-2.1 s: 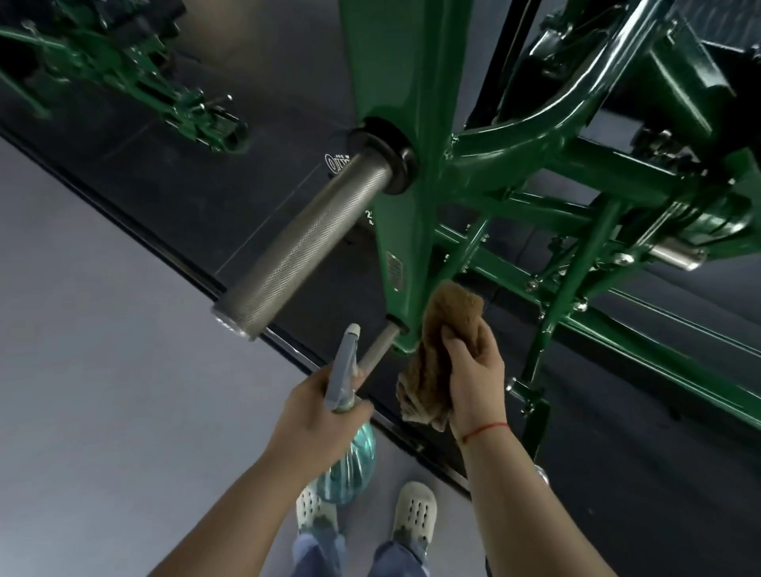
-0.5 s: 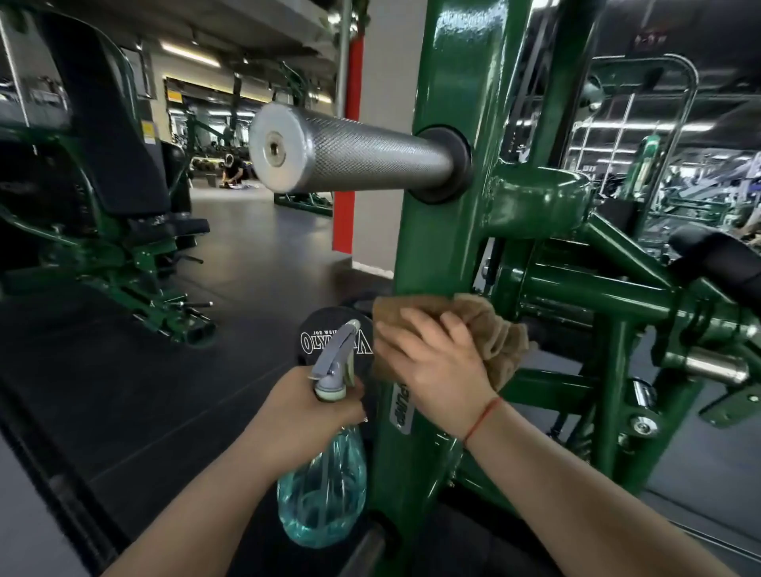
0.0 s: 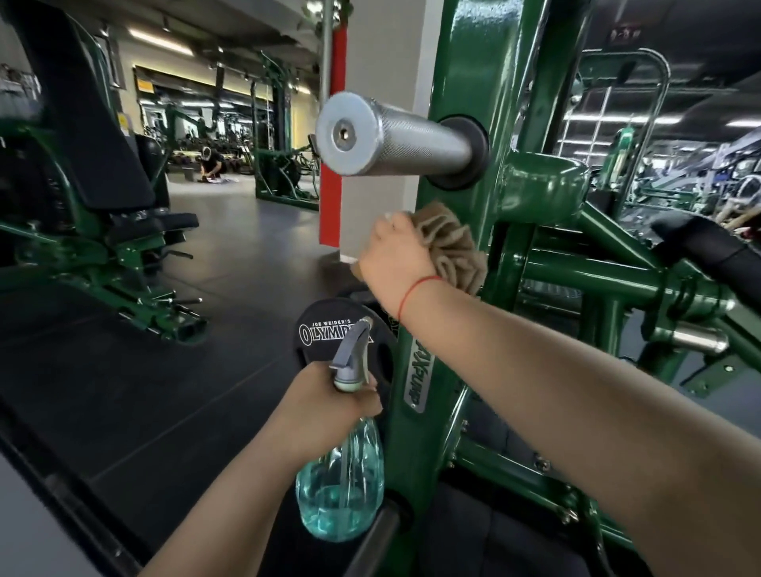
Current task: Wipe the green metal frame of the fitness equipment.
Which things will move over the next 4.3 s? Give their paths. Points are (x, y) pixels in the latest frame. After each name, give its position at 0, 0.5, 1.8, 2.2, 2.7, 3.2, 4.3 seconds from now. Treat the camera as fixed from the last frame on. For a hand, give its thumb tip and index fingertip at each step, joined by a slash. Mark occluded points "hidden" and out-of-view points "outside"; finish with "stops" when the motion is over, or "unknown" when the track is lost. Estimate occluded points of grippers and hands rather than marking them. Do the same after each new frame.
teal spray bottle: (342, 443) (305, 479) (367, 494) (350, 496) (348, 502) (364, 449) (438, 391)
brown cleaning cloth: (434, 247) (404, 368) (472, 345) (448, 380) (453, 312) (454, 411) (481, 292)
left hand: (379, 397)/(368, 395) (339, 436)/(332, 427) (391, 454)/(388, 453) (371, 456)/(364, 454) (374, 463)/(368, 458) (393, 417)/(388, 407) (457, 356)/(450, 317)
right hand: (375, 251)/(373, 248) (360, 432)/(368, 408) (477, 356)/(463, 318) (418, 395)/(393, 365) (438, 315)/(424, 282) (428, 417)/(405, 399) (465, 229)/(457, 246)

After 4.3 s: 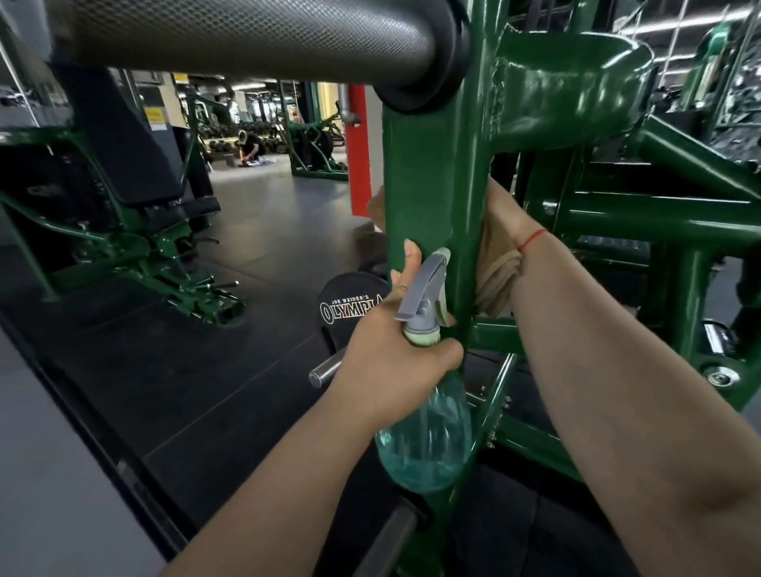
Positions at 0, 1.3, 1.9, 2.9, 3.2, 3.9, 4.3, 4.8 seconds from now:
teal spray bottle: (424, 393) (406, 383) (380, 456) outside outside outside outside outside
brown cleaning cloth: (487, 256) (472, 423) (463, 479) (473, 552) (402, 527) (402, 550) (372, 555) outside
left hand: (447, 347)/(441, 294) (439, 359)/(447, 337) (402, 434)/(408, 389) outside outside outside outside outside
right hand: (462, 172)/(448, 197) (434, 354)/(422, 377) (466, 402)/(434, 413) (452, 490)/(457, 514) (375, 500)/(391, 482) (340, 516)/(356, 508) outside outside/(361, 568)

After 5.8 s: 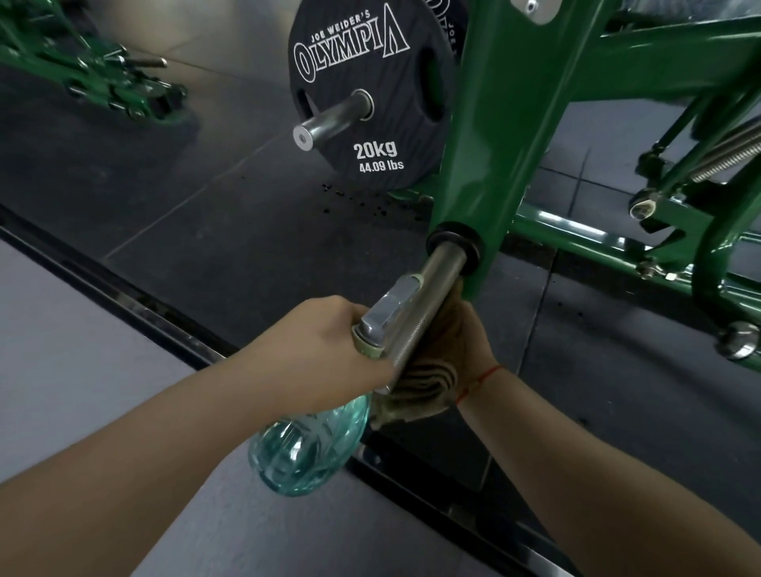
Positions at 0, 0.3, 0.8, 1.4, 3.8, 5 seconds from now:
teal spray bottle: (328, 404) (327, 400) (323, 387) (328, 384) (233, 390) (326, 368)
brown cleaning cloth: (428, 363) (438, 385) (518, 223) (525, 235) (411, 218) (490, 341)
left hand: (387, 365)/(383, 372) (387, 355)/(377, 367) (387, 359)/(342, 348) (389, 350)/(343, 341) (277, 340)/(272, 337) (371, 338)/(370, 334)
right hand: (441, 285)/(409, 299) (452, 306)/(441, 311) (540, 189)/(555, 183) (531, 154)/(513, 152) (390, 273)/(395, 263) (527, 302)/(511, 304)

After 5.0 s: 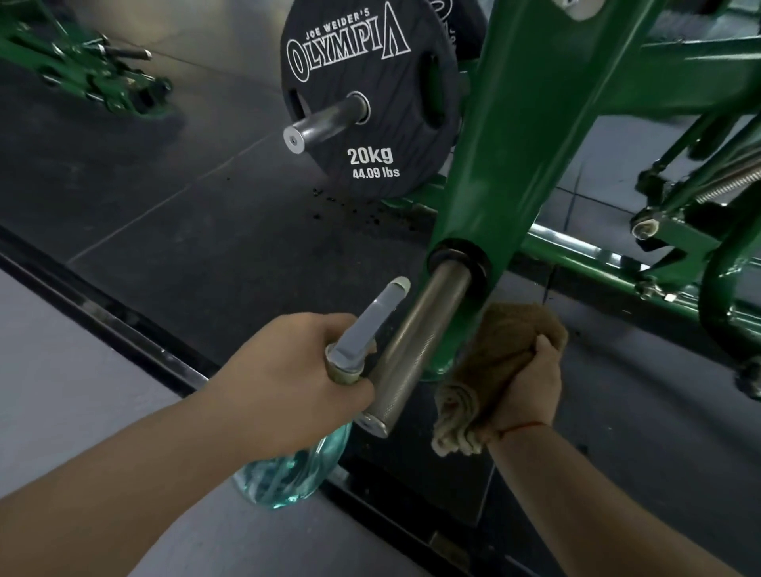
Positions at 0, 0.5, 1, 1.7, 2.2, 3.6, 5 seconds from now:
teal spray bottle: (314, 414) (314, 426) (308, 436) (369, 283) outside hidden hidden
brown cleaning cloth: (493, 369) (393, 315) (430, 334) (569, 215) hidden hidden hidden
left hand: (368, 374)/(368, 374) (380, 390)/(374, 390) (372, 397)/(364, 396) (467, 218)/(430, 217) unknown
right hand: (535, 329)/(516, 328) (433, 317)/(438, 324) (444, 337)/(446, 335) (641, 131)/(641, 145) unknown

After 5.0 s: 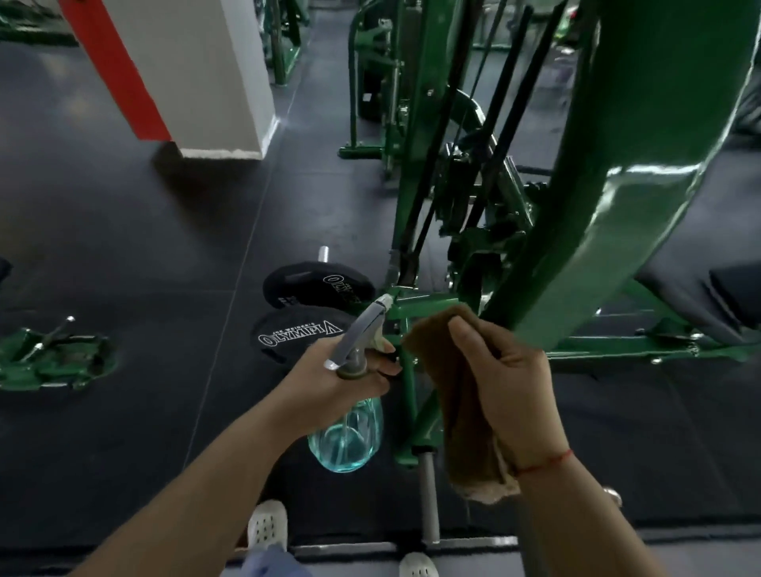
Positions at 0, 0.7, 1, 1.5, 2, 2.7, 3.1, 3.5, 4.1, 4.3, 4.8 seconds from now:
teal spray bottle: (348, 402) (183, 328) (221, 303) (387, 202) (440, 139) (429, 47) (398, 32) (372, 4) (357, 7) (355, 6) (362, 21)
brown cleaning cloth: (461, 399) (291, 340) (307, 335) (592, 67) outside outside outside outside outside outside outside
left hand: (381, 383)/(390, 360) (237, 307)/(230, 300) (282, 287)/(276, 284) (446, 181)/(458, 168) (507, 89)/(482, 98) outside/(480, 3) outside outside outside outside outside
right hand: (455, 325)/(445, 324) (326, 278)/(309, 300) (337, 267)/(307, 300) (553, 9)/(698, 2) outside outside outside outside outside outside outside

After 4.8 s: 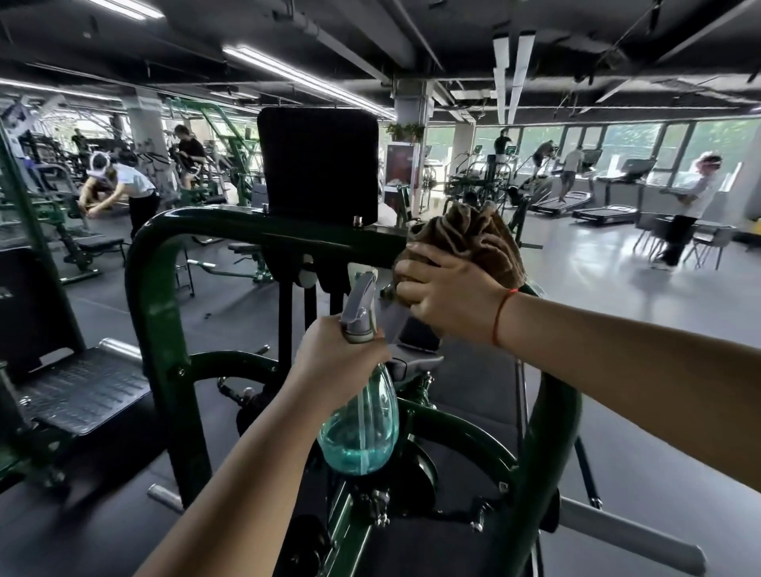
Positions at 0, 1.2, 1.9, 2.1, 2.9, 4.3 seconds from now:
teal spray bottle: (358, 390) (428, 443) (408, 496) (392, 520) (437, 535) outside
brown cleaning cloth: (464, 252) (566, 368) (551, 368) (556, 426) (564, 421) outside
left hand: (386, 346)/(372, 355) (458, 409)/(458, 402) (433, 459)/(434, 446) (419, 482)/(416, 472) (461, 501)/(462, 491) outside
right hand: (432, 311)/(428, 311) (530, 397)/(508, 395) (516, 401)/(514, 378) (489, 446)/(494, 436) (520, 423)/(510, 396) outside

